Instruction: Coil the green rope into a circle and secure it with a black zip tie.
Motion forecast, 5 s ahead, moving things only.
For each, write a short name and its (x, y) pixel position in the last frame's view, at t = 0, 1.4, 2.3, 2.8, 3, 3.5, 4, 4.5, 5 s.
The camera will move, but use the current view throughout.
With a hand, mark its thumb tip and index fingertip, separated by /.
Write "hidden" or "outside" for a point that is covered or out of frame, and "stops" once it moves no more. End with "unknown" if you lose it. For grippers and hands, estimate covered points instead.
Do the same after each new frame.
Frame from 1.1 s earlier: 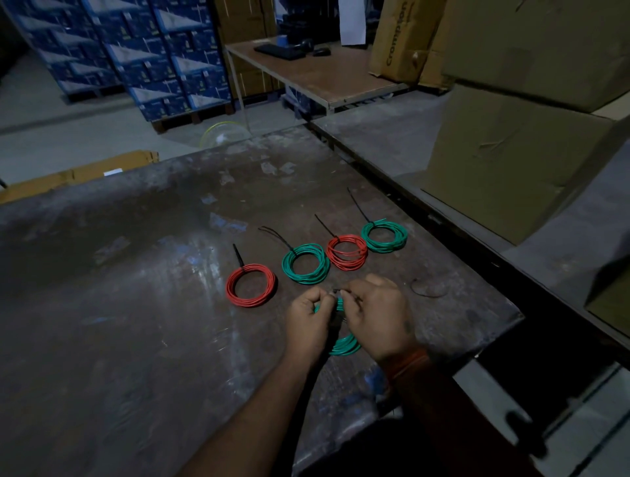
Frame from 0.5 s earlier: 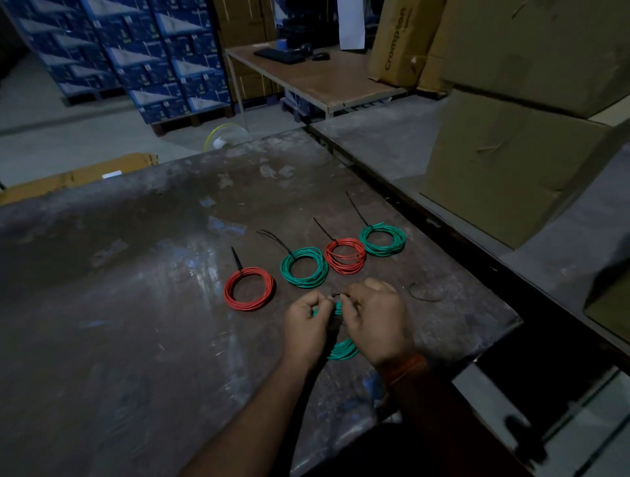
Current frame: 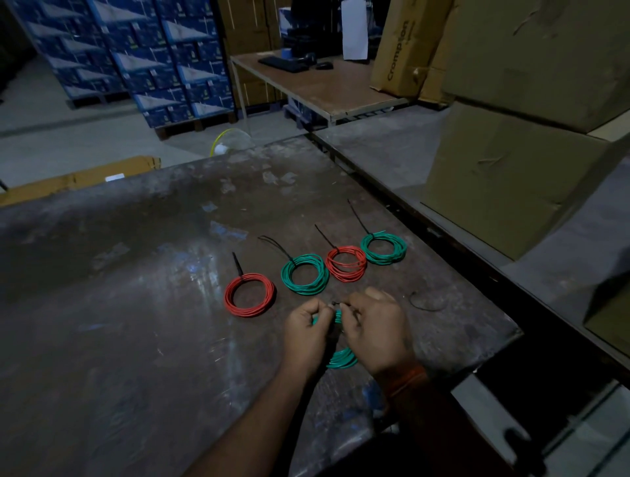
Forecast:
black zip tie: (335, 306) (334, 307) (334, 308) (336, 309) (339, 310) (340, 304) (343, 281) (338, 276) (315, 267)
left hand: (333, 312)/(327, 322) (333, 312)/(326, 324) (337, 309)/(332, 327) (336, 310)/(332, 325) (338, 311)/(336, 326) (338, 312)/(336, 329) (339, 309)/(342, 320) (342, 306)/(350, 311) (322, 299)/(331, 301)
right hand: (346, 306)/(348, 311) (345, 306)/(347, 313) (337, 305)/(341, 308) (343, 302)/(346, 315) (352, 289)/(348, 306) (335, 288)/(338, 293) (347, 234)/(345, 238) (345, 221)/(344, 229) (318, 231)/(317, 238)

